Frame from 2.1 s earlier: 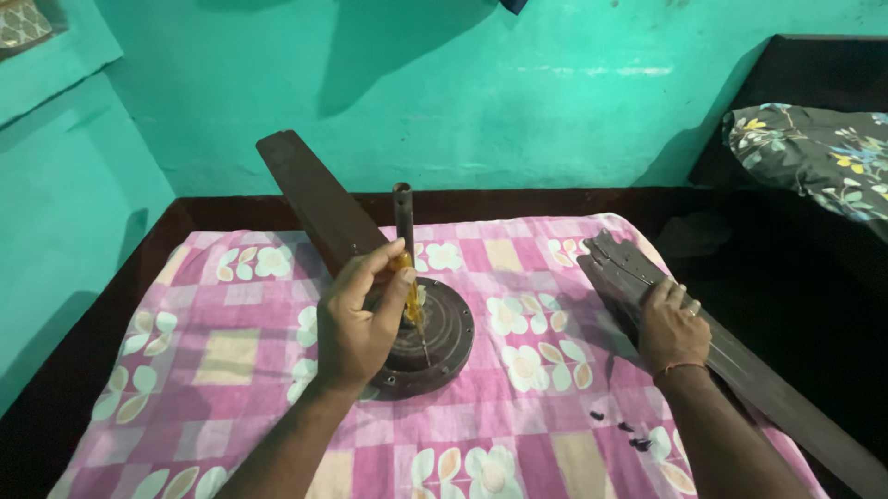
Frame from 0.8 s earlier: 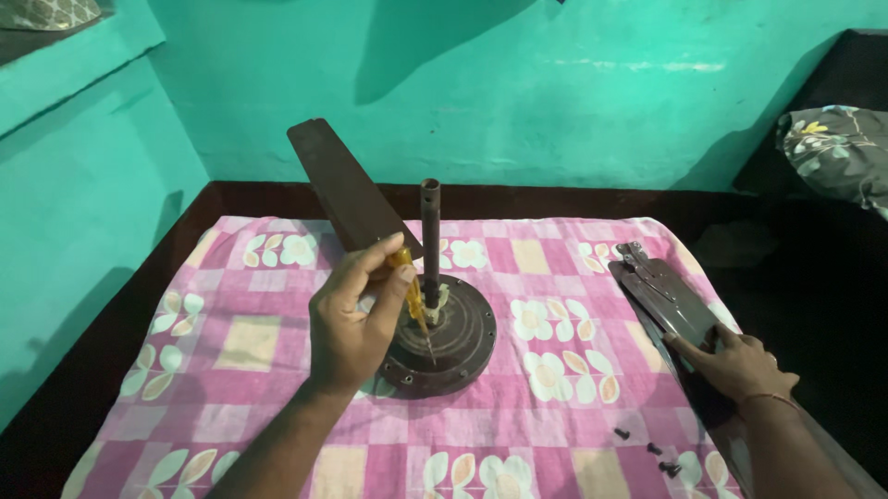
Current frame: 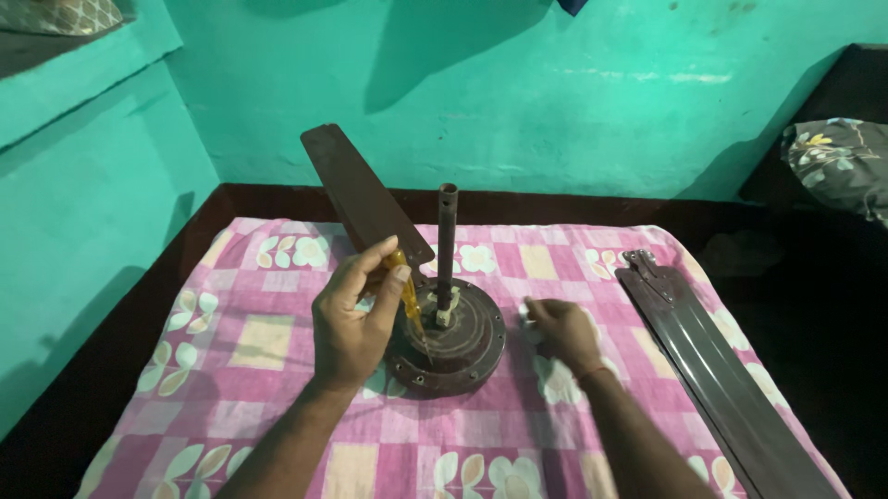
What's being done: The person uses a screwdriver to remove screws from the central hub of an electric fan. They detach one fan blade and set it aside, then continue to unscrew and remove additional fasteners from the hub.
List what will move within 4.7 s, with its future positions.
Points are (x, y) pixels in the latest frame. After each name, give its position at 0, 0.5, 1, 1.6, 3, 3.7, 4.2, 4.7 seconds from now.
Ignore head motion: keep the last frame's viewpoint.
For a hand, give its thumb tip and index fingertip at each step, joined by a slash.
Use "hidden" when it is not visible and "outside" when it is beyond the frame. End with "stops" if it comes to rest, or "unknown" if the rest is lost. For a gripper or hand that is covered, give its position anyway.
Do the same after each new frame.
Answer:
yellow-handled screwdriver: (412, 304) (427, 301) (459, 307) (479, 288) (501, 273) (509, 275) stops
left hand: (402, 272)/(395, 241) (423, 279)/(414, 242) (453, 286)/(445, 246) (480, 269)/(475, 235) (500, 249)/(498, 220) (512, 246)/(519, 213) (524, 249)/(522, 217) (514, 244)/(527, 211)
right hand: (529, 307)/(529, 314) (495, 311)/(495, 335) (472, 371)/(476, 402) (501, 365)/(506, 297) (499, 351)/(504, 320) (498, 355)/(502, 325) (499, 356)/(503, 328) (499, 351)/(500, 321)

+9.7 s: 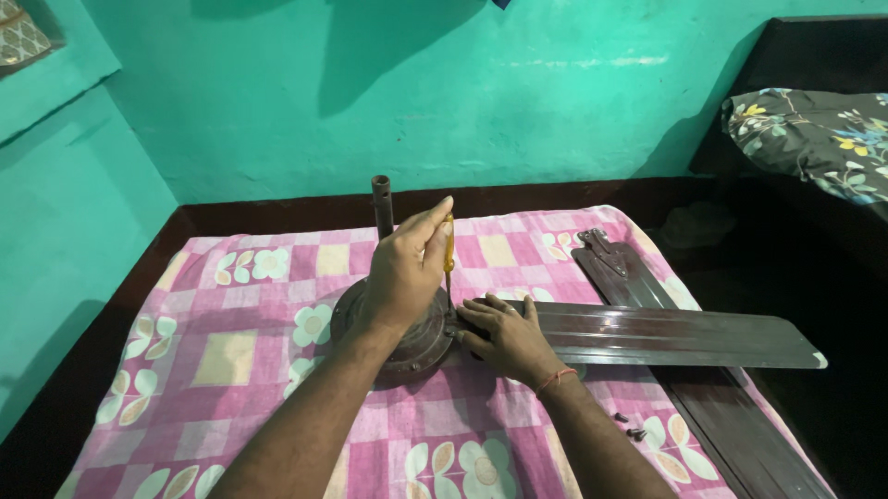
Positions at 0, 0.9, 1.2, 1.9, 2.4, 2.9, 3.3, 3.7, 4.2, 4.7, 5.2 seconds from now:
left hand: (449, 226)/(451, 200) (451, 226)/(450, 201) (449, 222)/(452, 198) (455, 234)/(453, 207) (466, 236)/(461, 202) (455, 227)/(454, 201) (454, 234)/(454, 206) (457, 235)/(452, 206) (453, 224)/(454, 199) (453, 230)/(446, 200) (447, 223)/(447, 189)

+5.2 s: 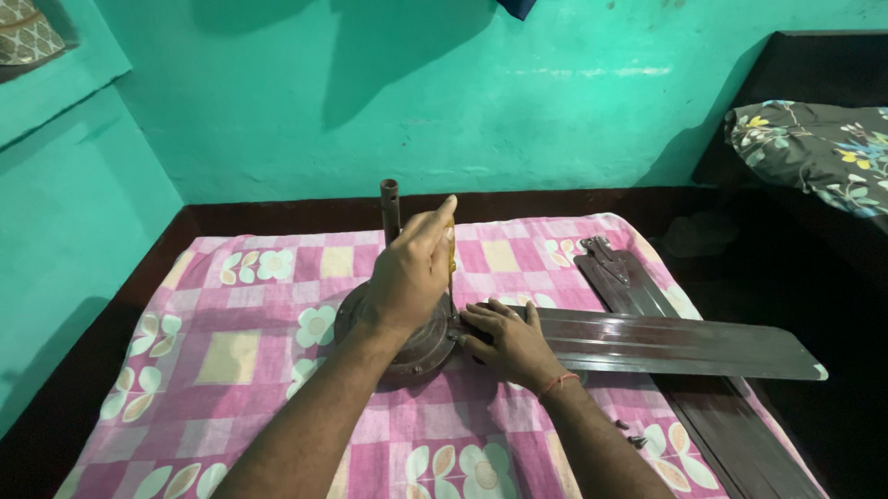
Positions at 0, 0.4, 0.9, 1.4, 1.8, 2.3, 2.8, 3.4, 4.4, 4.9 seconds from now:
yellow-handled screwdriver: (452, 263) (453, 267) (455, 264) (451, 265) (453, 264) (452, 265) (452, 262) (452, 273) (426, 281) (426, 282)
left hand: (453, 227)/(454, 194) (456, 240)/(456, 210) (454, 232)/(458, 199) (458, 235)/(451, 205) (464, 236)/(455, 200) (457, 237)/(455, 211) (453, 231)/(446, 201) (463, 246)/(452, 217) (425, 248)/(414, 225) (427, 249)/(414, 228)
right hand: (462, 343)/(465, 312) (461, 343)/(464, 312) (462, 343)/(464, 313) (462, 344)/(463, 312) (462, 343)/(464, 314) (462, 343)/(464, 312) (461, 341)/(464, 310) (460, 342)/(461, 310) (455, 323)/(450, 312) (465, 327)/(461, 322)

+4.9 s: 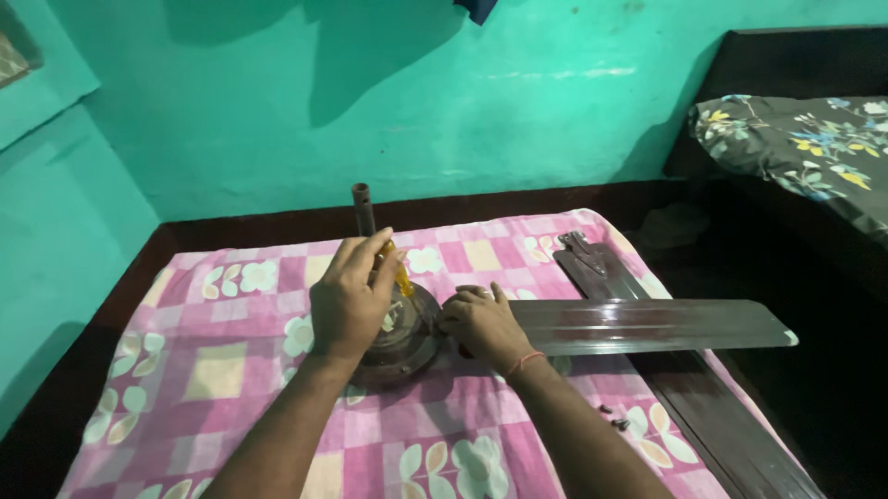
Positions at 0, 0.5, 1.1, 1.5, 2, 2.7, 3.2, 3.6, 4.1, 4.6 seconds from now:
yellow-handled screwdriver: (404, 283) (404, 284) (404, 286) (423, 281) (423, 282) (424, 282) (427, 279) (438, 280) stops
small dark screw: (440, 324) (499, 358) (576, 403) stops
left hand: (403, 250)/(389, 230) (399, 253)/(387, 230) (401, 255)/(389, 232) (428, 265)/(416, 225) (423, 266)/(418, 225) (420, 266)/(421, 225) (418, 259)/(425, 220) (437, 259)/(444, 224) (431, 273)/(423, 238) (447, 269)/(444, 225)
right hand: (447, 327)/(443, 322) (508, 343)/(503, 335) (585, 389)/(583, 375) (463, 365)/(462, 322) (456, 359)/(458, 318) (467, 357)/(452, 315) (483, 350)/(452, 315) (482, 352)/(452, 316) (484, 352)/(450, 317) (468, 361)/(449, 318)

